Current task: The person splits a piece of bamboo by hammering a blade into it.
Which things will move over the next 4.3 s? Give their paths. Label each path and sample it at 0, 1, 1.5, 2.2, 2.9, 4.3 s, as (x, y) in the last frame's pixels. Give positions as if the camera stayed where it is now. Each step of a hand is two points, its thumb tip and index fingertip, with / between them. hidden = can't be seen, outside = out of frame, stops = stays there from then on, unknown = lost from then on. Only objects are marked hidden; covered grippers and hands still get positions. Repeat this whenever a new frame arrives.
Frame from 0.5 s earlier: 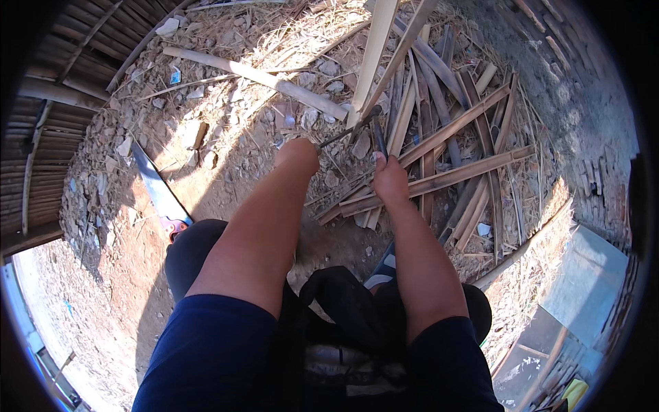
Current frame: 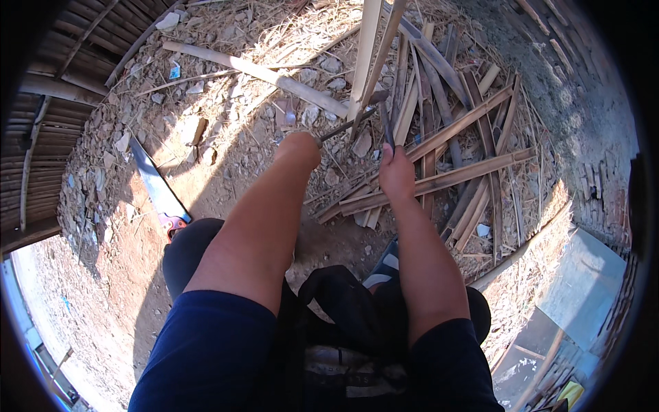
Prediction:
machete with wooden handle: (338, 129) (338, 131) (337, 134) (337, 135) (331, 131) (305, 152)
hammer with dark handle: (386, 122) (416, 94) (410, 97) (396, 102) (385, 119) (387, 106)
long pale split bamboo piece: (373, 54) (369, 59) (367, 59) (360, 61) (330, 53) (401, 90)
left hand: (307, 155)/(309, 149) (306, 156)/(313, 150) (311, 158)/(310, 153) (312, 159)/(310, 154) (301, 152)/(300, 144) (283, 172)/(270, 164)
right hand: (388, 142)/(390, 155) (405, 122)/(398, 136) (404, 123)/(398, 135) (388, 130)/(386, 144) (386, 139)/(380, 154) (386, 129)/(377, 144)

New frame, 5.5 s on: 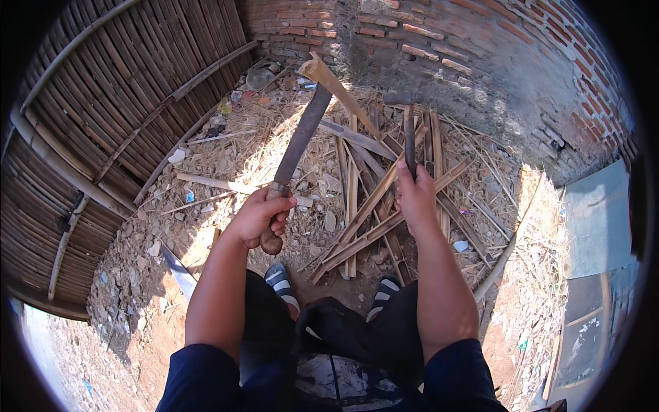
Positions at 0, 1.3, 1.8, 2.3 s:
machete with wooden handle: (293, 154) (291, 247) (278, 236) (291, 202)
hammer with dark handle: (409, 134) (347, 141) (321, 164) (390, 117)
long pale split bamboo piece: (342, 95) (350, 178) (348, 185) (372, 153)
left hand: (294, 201)/(290, 200) (287, 297)/(282, 295) (276, 297)/(271, 297) (288, 261)/(278, 267)
right hand: (400, 162)/(402, 178) (350, 191)/(363, 168) (349, 197)/(356, 177) (385, 164)/(405, 149)

